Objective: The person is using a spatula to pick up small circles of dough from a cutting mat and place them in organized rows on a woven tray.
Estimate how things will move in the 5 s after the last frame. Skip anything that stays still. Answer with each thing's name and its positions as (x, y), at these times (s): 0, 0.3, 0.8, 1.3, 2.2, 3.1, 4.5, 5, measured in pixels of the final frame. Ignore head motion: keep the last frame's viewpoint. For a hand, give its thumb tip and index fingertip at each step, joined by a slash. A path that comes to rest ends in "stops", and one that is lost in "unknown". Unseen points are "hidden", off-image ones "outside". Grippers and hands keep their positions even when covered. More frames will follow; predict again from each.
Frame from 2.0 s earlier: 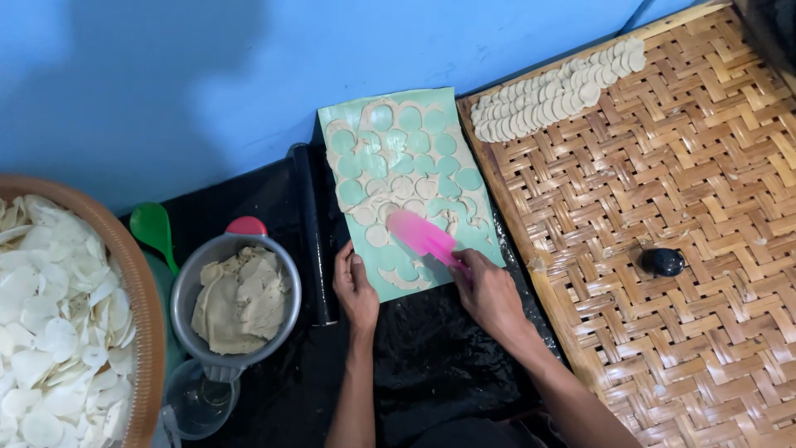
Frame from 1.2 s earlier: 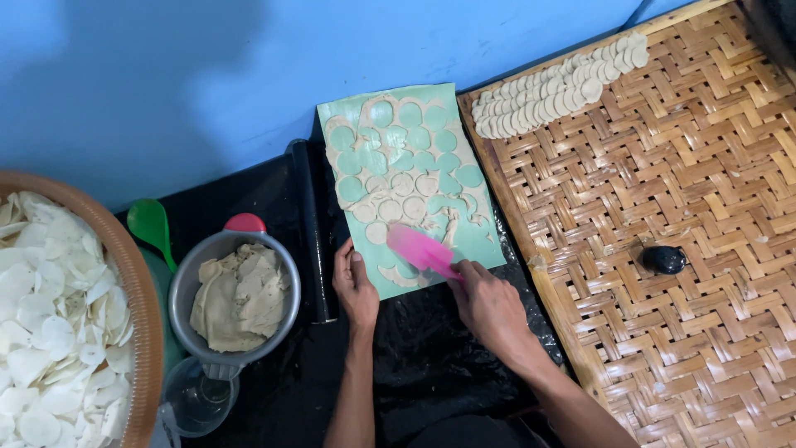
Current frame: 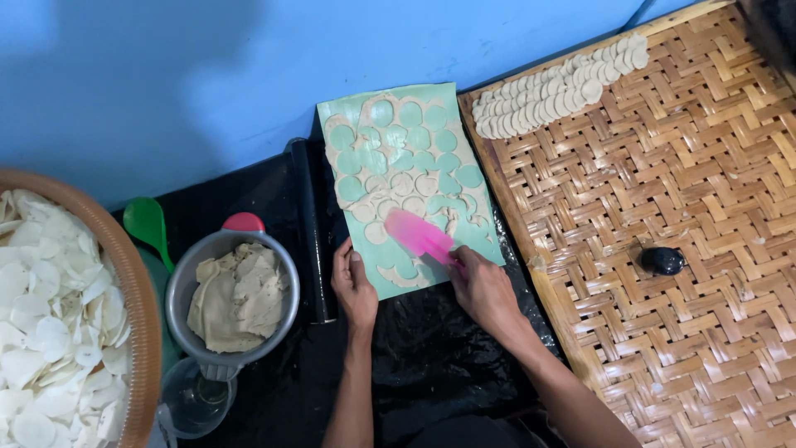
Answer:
pink spatula: (423, 238) (414, 243) (542, 176) (631, 110) (651, 107) (464, 205) (468, 217) (472, 223)
small dough circle: (376, 233) (376, 231) (523, 150) (607, 79) (616, 81) stops
left hand: (356, 254)/(355, 238) (356, 254)/(356, 237) (360, 251)/(359, 236) (359, 248)/(357, 233) (367, 244)/(368, 226) (369, 246)/(361, 217) (371, 248)/(365, 222) (370, 249)/(365, 222)
right hand: (448, 269)/(453, 259) (442, 269)/(445, 262) (554, 217)/(555, 212) (628, 146)/(639, 144) (650, 143)/(663, 137) (489, 243)/(494, 229) (494, 251)/(499, 239) (495, 254)/(502, 244)

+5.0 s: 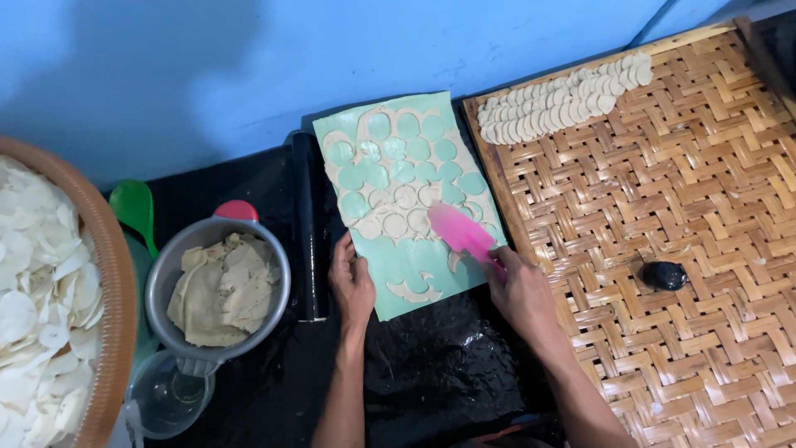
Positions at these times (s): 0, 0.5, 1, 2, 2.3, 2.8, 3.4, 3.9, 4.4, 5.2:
pink spatula: (464, 234) (454, 229) (486, 209) (642, 127) (632, 131) (446, 232) (459, 250) (433, 249) (422, 248) (429, 265)
small dough circle: (419, 220) (421, 218) (453, 190) (605, 98) stops
right hand: (486, 266)/(493, 256) (480, 261)/(486, 251) (510, 252)/(506, 248) (633, 160)/(644, 160) (632, 175)/(645, 169) (475, 268)/(475, 253) (492, 277)/(492, 264) (464, 277)/(465, 266) (456, 278)/(457, 266) (468, 289)/(464, 278)

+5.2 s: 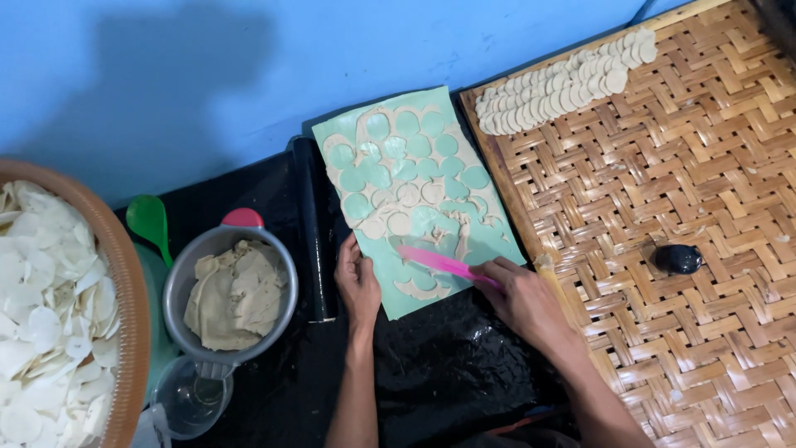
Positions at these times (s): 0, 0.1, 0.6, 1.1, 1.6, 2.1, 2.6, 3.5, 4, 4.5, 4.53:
pink spatula: (438, 261) (449, 252) (440, 227) (442, 231) (440, 231) (443, 230) (437, 233) (643, 124) (655, 102) (681, 90) (677, 86)
small dough circle: (399, 223) (399, 223) (399, 223) (399, 223) (399, 223) (399, 223) (399, 224) (620, 86) (628, 79) stops
right hand: (478, 284)/(474, 273) (488, 279)/(485, 268) (472, 259)/(471, 244) (472, 263)/(475, 253) (470, 263)/(470, 251) (471, 264)/(474, 249) (464, 263)/(469, 254) (639, 166)/(647, 164) (653, 139)/(658, 139) (679, 128)/(693, 126) (675, 129)/(688, 127)

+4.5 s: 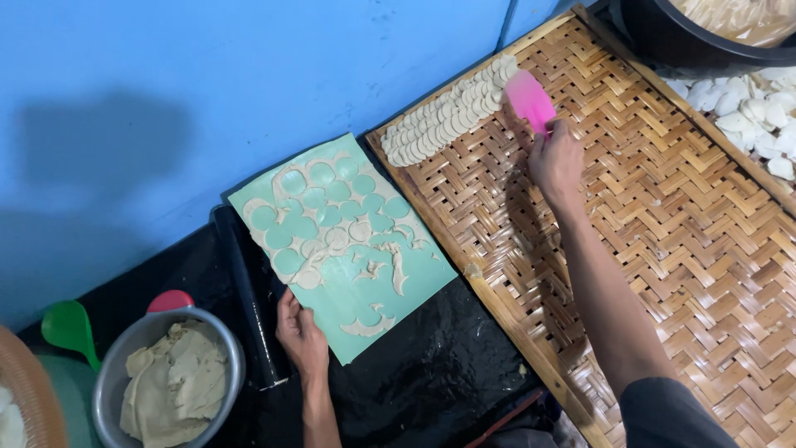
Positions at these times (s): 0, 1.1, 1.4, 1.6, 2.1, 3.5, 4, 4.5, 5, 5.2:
pink spatula: (531, 102) (345, 267) (344, 257) (340, 263) (329, 264) (336, 274) (316, 263) (326, 280) (307, 251) (323, 259)
right hand: (540, 136)/(550, 132) (379, 292)/(384, 277) (374, 283)/(383, 271) (372, 286)/(381, 274) (358, 284)/(367, 276) (366, 290)/(374, 281) (346, 284)/(359, 277) (359, 295)/(367, 284) (351, 270)/(347, 257) (369, 271)/(356, 255)

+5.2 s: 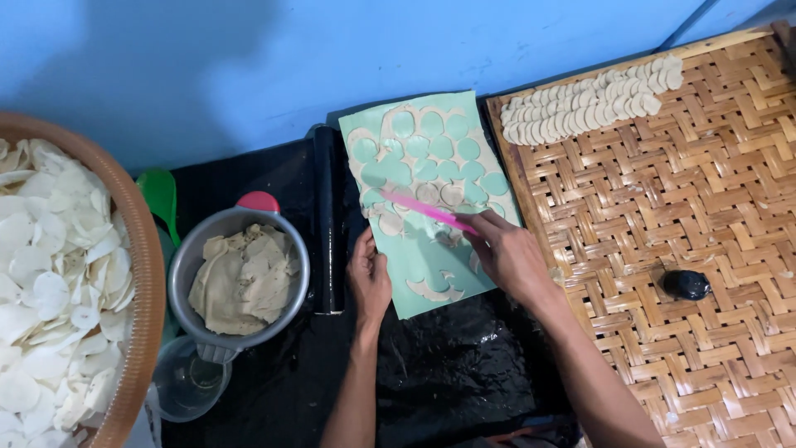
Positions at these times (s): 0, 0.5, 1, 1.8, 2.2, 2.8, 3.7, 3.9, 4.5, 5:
pink spatula: (427, 209) (415, 221) (441, 216) (451, 241) (451, 237) (436, 232) (426, 237) (437, 236) (696, 142) (688, 124)
small dough circle: (391, 223) (391, 223) (391, 223) (391, 223) (391, 223) (391, 223) (389, 227) (400, 222) (659, 106) (665, 98)
right hand: (470, 237)/(461, 216) (474, 243)/(443, 221) (480, 247)/(473, 226) (487, 272)/(483, 254) (482, 273)/(479, 254) (466, 270)/(467, 249) (457, 268)/(460, 254) (469, 273)/(460, 259) (694, 184)/(705, 177) (686, 160)/(690, 158)

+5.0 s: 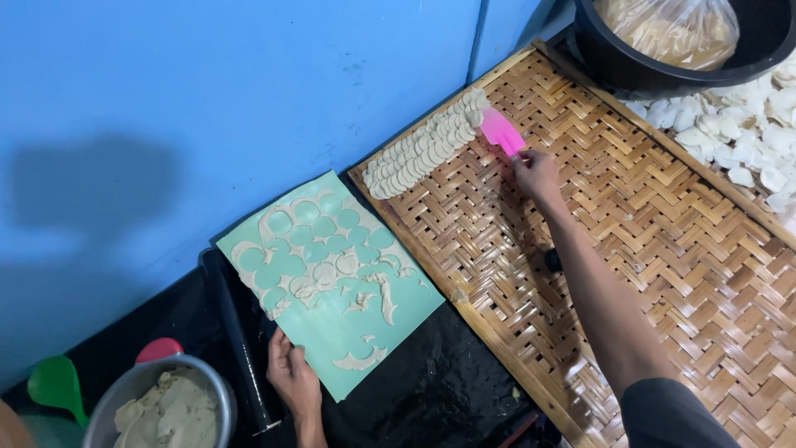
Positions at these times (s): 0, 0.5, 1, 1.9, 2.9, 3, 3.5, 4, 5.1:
pink spatula: (502, 132) (508, 128) (388, 262) (371, 257) (407, 253) (416, 250) (388, 268) (392, 262) (383, 250)
small dough circle: (345, 262) (345, 262) (345, 262) (345, 262) (345, 262) (345, 262) (345, 262) (345, 262) (348, 242)
right hand: (514, 158)/(518, 155) (521, 162)/(526, 146) (416, 290)/(417, 272) (412, 279)/(400, 263) (433, 283)/(431, 264) (442, 282)/(443, 265) (418, 293)/(414, 278) (418, 286)/(417, 271) (415, 278)/(409, 271)

